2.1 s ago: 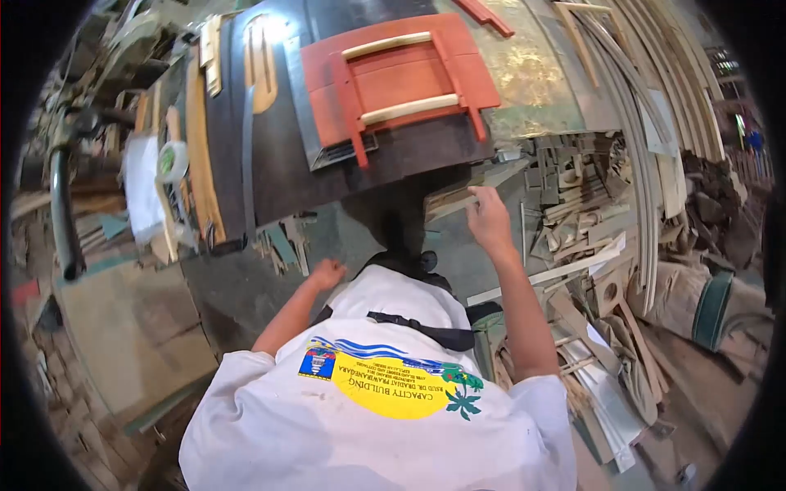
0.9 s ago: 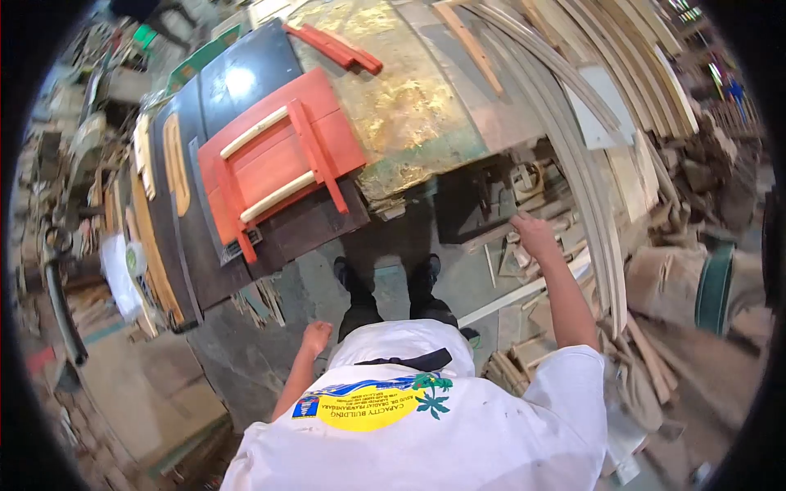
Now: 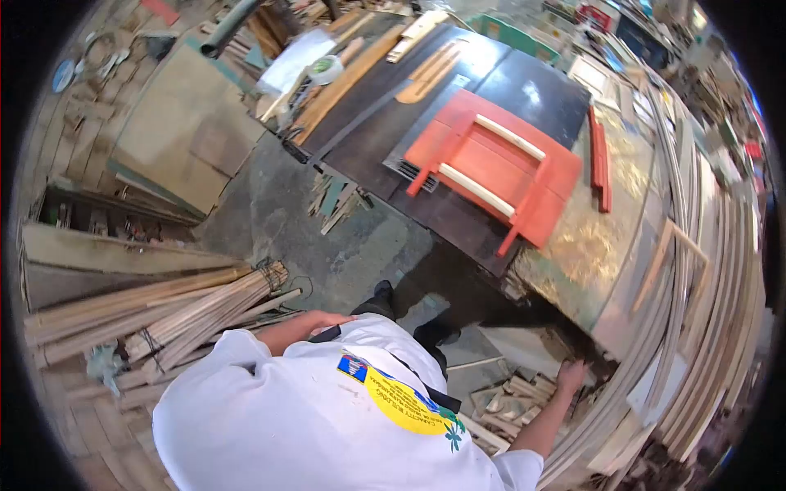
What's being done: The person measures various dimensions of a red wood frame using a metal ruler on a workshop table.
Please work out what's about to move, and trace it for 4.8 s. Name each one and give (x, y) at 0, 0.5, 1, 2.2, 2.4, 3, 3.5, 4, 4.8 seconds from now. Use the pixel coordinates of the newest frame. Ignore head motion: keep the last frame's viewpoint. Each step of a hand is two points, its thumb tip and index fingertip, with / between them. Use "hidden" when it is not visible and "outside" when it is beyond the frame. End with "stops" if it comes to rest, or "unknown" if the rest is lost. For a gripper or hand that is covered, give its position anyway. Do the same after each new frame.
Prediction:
straight metal ruler: (356, 120) (356, 120) (361, 119) (367, 126) (370, 130) (372, 129) (359, 117) (364, 113) (365, 114)
left hand: (353, 321)/(344, 319) (354, 148)/(351, 150) (365, 114)/(359, 114) (372, 130)/(380, 119) (371, 134)/(381, 122) (370, 132)/(380, 121) (372, 113)/(368, 104) (373, 112)/(369, 102) (426, 128)/(423, 118)
right hand: (568, 365)/(583, 355) (463, 388)/(470, 388) (447, 282)/(453, 284) (582, 248)/(586, 249) (580, 247)/(584, 250) (578, 244)/(583, 245) (580, 239)/(585, 242) (574, 236)/(578, 237) (564, 204)/(570, 204)

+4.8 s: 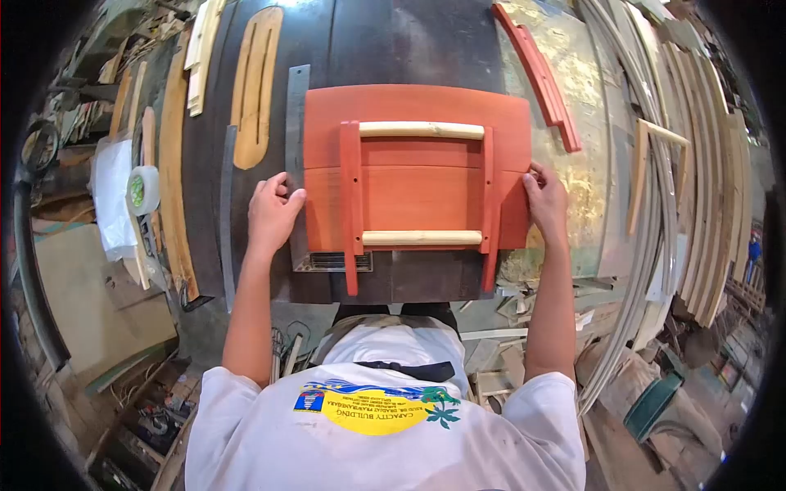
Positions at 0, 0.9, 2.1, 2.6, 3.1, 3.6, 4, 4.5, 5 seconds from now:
straight metal ruler: (225, 218) (225, 218) (225, 218) (225, 218) (218, 234) (214, 206) (262, 228) (281, 236) (281, 234)
left hand: (301, 192)/(285, 175) (301, 195)/(283, 177) (321, 187)/(304, 171) (319, 183)/(302, 169) (223, 226)/(207, 218) (213, 208)/(212, 205) (265, 240)/(262, 218) (282, 247)/(281, 228) (284, 245)/(282, 226)
right hand: (526, 174)/(529, 164) (530, 173)/(529, 162) (545, 175)/(547, 166) (545, 83)/(563, 71) (572, 82)/(583, 69) (581, 238)/(589, 232) (570, 239)/(577, 234) stops

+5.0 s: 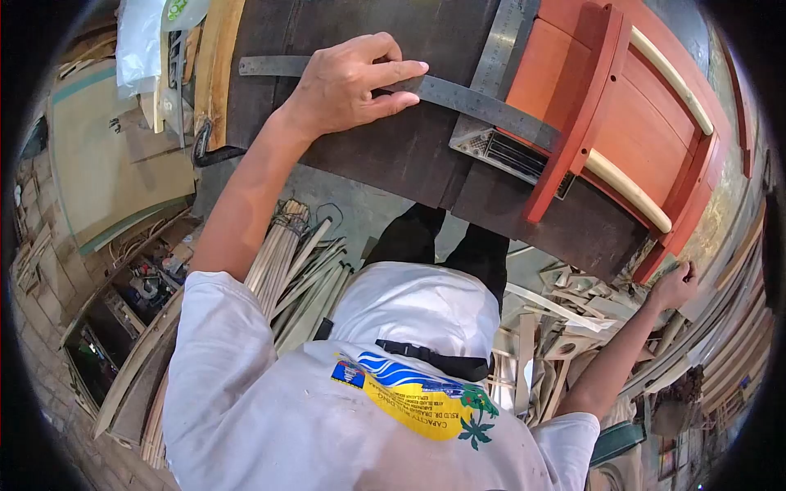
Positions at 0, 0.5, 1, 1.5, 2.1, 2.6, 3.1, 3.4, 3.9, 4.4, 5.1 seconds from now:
left hand: (410, 97)/(422, 66) (410, 96)/(424, 66) (412, 97)/(423, 65) (416, 99)/(431, 61) (412, 99)/(427, 65) (414, 39)/(410, 8) (605, 60)/(580, 11) (607, 69)/(595, 28) (605, 72)/(587, 30) stops
right hand: (687, 262)/(691, 261) (687, 263)/(691, 261) (687, 264)/(692, 263) (686, 264)/(691, 263) (687, 263)/(692, 263) (706, 260)/(709, 258) (707, 179)/(710, 170) (695, 176)/(701, 164) stops

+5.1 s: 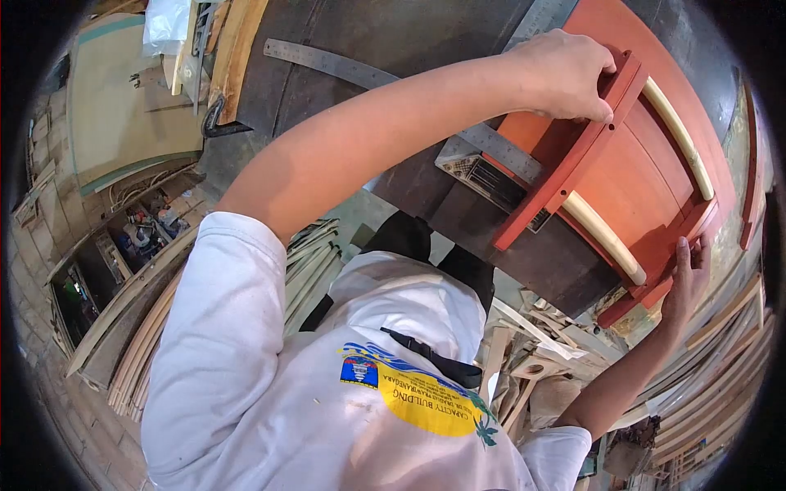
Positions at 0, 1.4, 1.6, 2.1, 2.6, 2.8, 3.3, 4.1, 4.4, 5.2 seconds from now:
straight metal ruler: (403, 85) (403, 85) (403, 85) (403, 85) (414, 93) (413, 90) (412, 89) (420, 96) (413, 92) (413, 92)
left hand: (605, 113)/(601, 71) (608, 120)/(603, 71) (607, 115)/(603, 72) (542, 104)/(550, 56) (438, 125)/(465, 107) (441, 126)/(467, 110) (439, 127)/(467, 111) (442, 123)/(475, 108) (511, 124)/(538, 83) (597, 126)/(609, 78)
right hand: (684, 238)/(695, 229) (684, 238)/(696, 229) (685, 239)/(696, 227) (697, 240)/(698, 230) (700, 242)/(698, 230) (701, 242)/(699, 230) (696, 241)/(694, 232) (686, 238)/(691, 229) (687, 245)/(694, 239) (676, 245)/(692, 230)

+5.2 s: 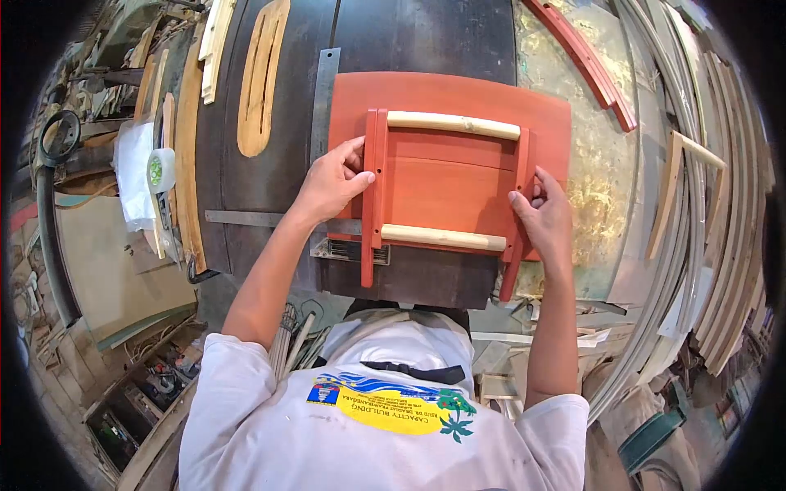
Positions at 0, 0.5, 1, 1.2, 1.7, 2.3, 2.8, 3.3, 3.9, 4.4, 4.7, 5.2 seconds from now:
left hand: (370, 177)/(368, 138) (363, 204)/(350, 181) (372, 232)/(360, 218) (372, 232)/(360, 219) (373, 231)/(359, 219) (375, 230)/(357, 216) (338, 214)/(328, 202) (282, 233)/(285, 212) stops
right hand: (514, 195)/(532, 170) (518, 235)/(529, 212) (514, 242)/(523, 220) (514, 243)/(523, 221) (513, 241)/(524, 219) (510, 242)/(524, 220) (516, 240)/(530, 219) (517, 240)/(533, 220) (520, 239)/(539, 221) stops

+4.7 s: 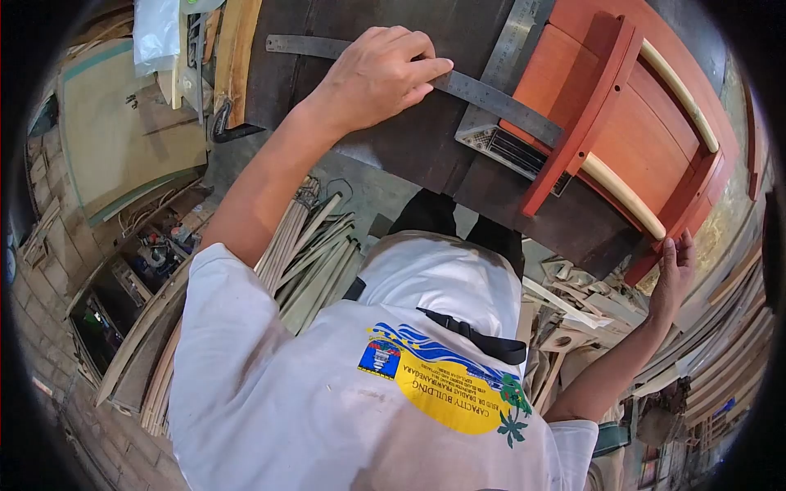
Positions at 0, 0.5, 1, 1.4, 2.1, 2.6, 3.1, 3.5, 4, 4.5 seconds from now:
straight metal ruler: (420, 71) (419, 71) (414, 51) (754, 214) (690, 282) (675, 271) stops
left hand: (424, 84)/(446, 66) (423, 84)/(445, 65) (392, 58)/(409, 42) unknown
right hand: (670, 237)/(680, 228) (671, 236)/(681, 227) (682, 242)/(691, 233) (653, 360)/(744, 361) (693, 311)/(705, 302) (687, 297)/(698, 284) (687, 291)/(698, 278) stops

